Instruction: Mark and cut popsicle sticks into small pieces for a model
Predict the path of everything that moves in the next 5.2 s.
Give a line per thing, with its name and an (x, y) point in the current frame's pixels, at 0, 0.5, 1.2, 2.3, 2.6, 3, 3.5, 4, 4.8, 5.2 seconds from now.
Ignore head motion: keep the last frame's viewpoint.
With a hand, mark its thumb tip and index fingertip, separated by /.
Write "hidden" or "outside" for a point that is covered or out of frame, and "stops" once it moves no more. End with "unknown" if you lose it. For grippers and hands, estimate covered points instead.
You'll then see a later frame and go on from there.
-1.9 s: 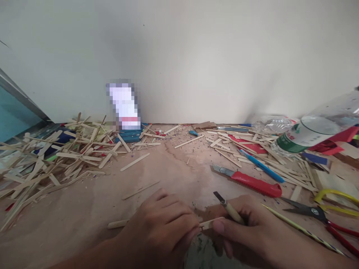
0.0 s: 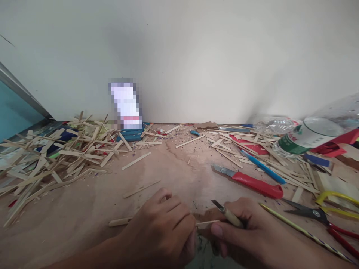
wood-handled carving knife: (233, 218) (234, 216) (234, 212) (246, 192) (247, 196) (243, 197) (241, 198) stops
notched popsicle stick: (202, 223) (205, 225) (201, 221) (205, 221) (205, 231) (200, 231) stops
left hand: (192, 221)/(187, 234) (195, 228)/(199, 240) (194, 223)/(195, 229) (188, 217)/(192, 225) (186, 224)/(190, 227) (202, 241)/(184, 238) (178, 221)/(174, 243) (182, 243)/outside (183, 228)/(208, 221) (170, 222)/(189, 228)
right hand: (203, 227)/(223, 258) (207, 221)/(225, 253) (210, 220)/(226, 251) (227, 194)/(232, 223) (229, 202)/(244, 231) (224, 201)/(244, 229) (219, 201)/(240, 229) (220, 201)/(239, 231) (219, 201)/(239, 230) (218, 198)/(239, 228)

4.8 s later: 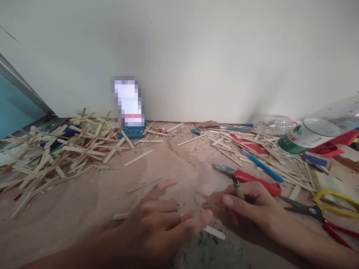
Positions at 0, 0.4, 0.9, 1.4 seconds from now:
left hand: (185, 221)/(209, 216) (172, 216)/(190, 222) (193, 238)/(212, 226) (189, 232)/(202, 233)

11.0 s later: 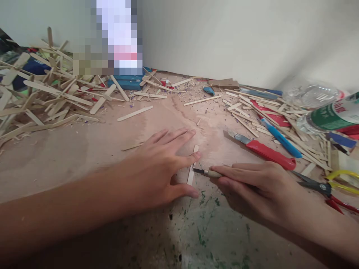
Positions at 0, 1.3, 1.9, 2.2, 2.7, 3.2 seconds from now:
wood-handled carving knife: (229, 178) (226, 176) (225, 175) (231, 169) (241, 160) (240, 167)
notched popsicle stick: (193, 167) (193, 165) (191, 165) (195, 170) (198, 160) (210, 174)
left hand: (199, 194)/(200, 156) (197, 196)/(200, 154) (198, 198)/(200, 155) (199, 199)/(207, 152) (184, 155)/(198, 150) (190, 176)/(208, 174)
right hand: (221, 183)/(206, 176) (218, 183)/(211, 187) (219, 182)/(206, 181) unknown

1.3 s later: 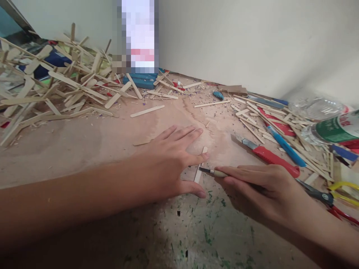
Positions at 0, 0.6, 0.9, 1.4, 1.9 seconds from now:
wood-handled carving knife: (234, 179) (233, 178) (239, 173) (249, 165) (248, 171)
notched popsicle stick: (200, 167) (199, 166) (203, 171) (208, 161) (221, 175)
left hand: (205, 196)/(209, 156) (205, 198)/(208, 157) (206, 199)/(216, 155) (194, 156)/(208, 152) (203, 175)/(219, 175)
right hand: (227, 185)/(219, 189) (228, 184)/(214, 183) unknown

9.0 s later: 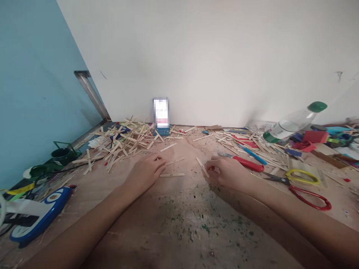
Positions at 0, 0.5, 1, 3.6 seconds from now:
slotted popsicle stick: (172, 175) (176, 180) (205, 181) (201, 192)
thin wooden strip: (175, 161) (175, 167) (185, 169) (200, 189)
left hand: (164, 164)/(166, 164) (165, 165)/(166, 168) (182, 172)/(179, 175) unknown
right hand: (210, 170)/(207, 174) (185, 180)/(183, 181) (217, 187)/(217, 187) (215, 183)/(209, 184)

